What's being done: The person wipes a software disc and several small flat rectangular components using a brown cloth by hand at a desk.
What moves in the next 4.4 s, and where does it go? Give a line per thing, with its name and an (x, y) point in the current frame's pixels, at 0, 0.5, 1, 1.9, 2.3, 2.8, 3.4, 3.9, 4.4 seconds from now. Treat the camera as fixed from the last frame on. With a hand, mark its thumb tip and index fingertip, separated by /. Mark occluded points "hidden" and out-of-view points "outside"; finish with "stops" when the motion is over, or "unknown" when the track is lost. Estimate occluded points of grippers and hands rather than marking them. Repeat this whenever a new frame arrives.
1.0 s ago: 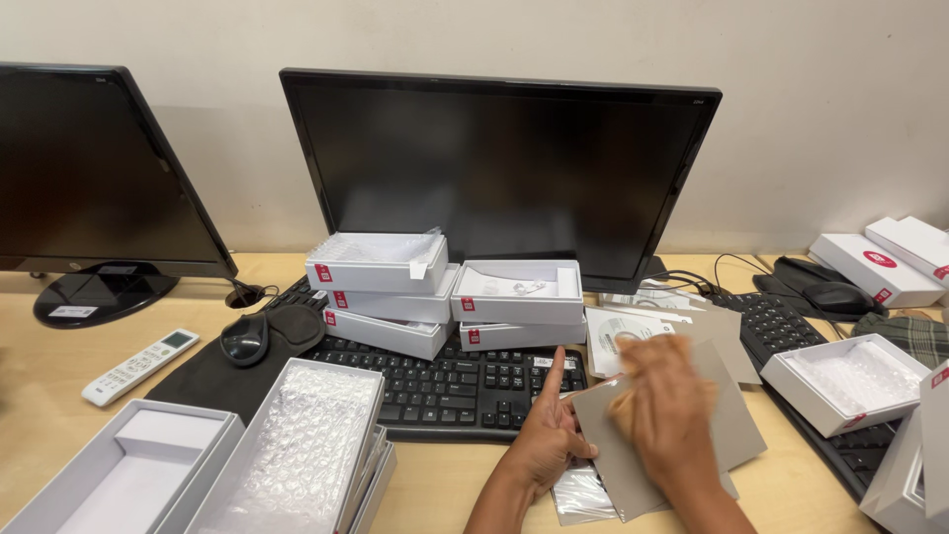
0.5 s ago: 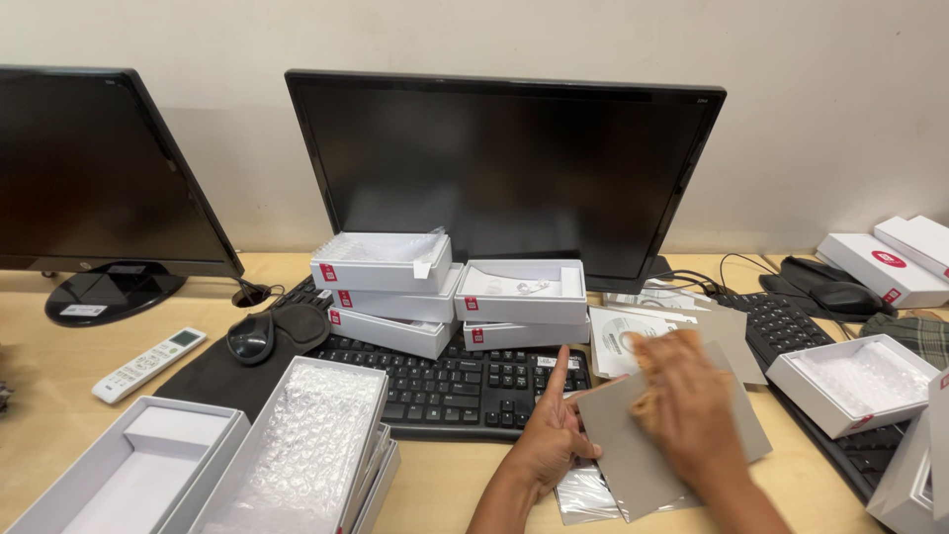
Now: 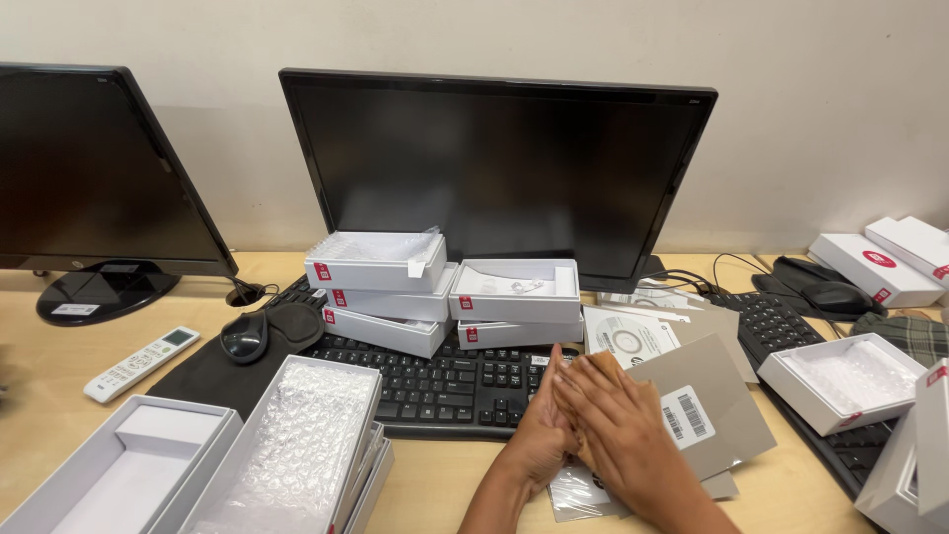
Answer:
brown cloth: (601, 378) (699, 340) (688, 352) (660, 382) (631, 394) (682, 389) (679, 385) (696, 423) (723, 380)
grey-brown flat card with barcode label: (676, 423) (658, 434) (670, 441) (669, 418) (661, 432) stops
left hand: (584, 451)/(556, 346) (595, 455)/(558, 351) (656, 410)/(656, 398) (664, 410)/(639, 321) (652, 420)/(630, 328) (660, 415)/(617, 315) (659, 421)/(612, 316) (657, 413)/(599, 315) (659, 420)/(611, 319)
right hand: (579, 428)/(563, 375) (707, 335)/(707, 340) (608, 329)/(644, 347) (669, 329)/(690, 341) (635, 347)/(657, 346) (688, 337)/(702, 344) (700, 332)/(705, 342) (752, 395)/(710, 393) (802, 355)/(742, 352)

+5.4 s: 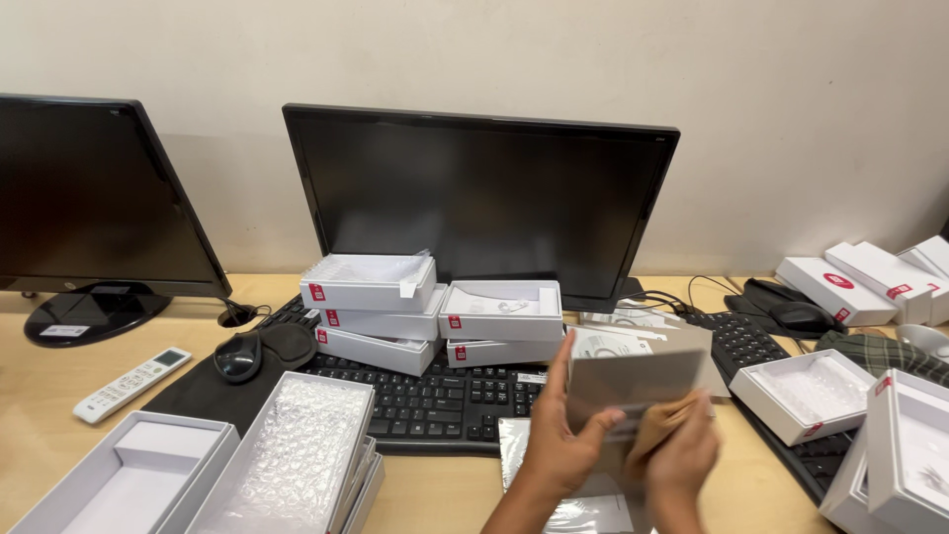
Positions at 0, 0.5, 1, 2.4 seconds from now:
brown cloth: (663, 427) (675, 395) (675, 387) (644, 395)
grey-brown flat card with barcode label: (630, 420) (633, 427) (611, 421) (588, 423)
left hand: (623, 415)/(575, 330) (551, 413)/(586, 387) (543, 380)/(569, 359) (510, 362)/(570, 382)
right hand: (703, 399)/(678, 396) (676, 342)/(678, 370) (680, 331)/(679, 368) (631, 391)/(655, 374)

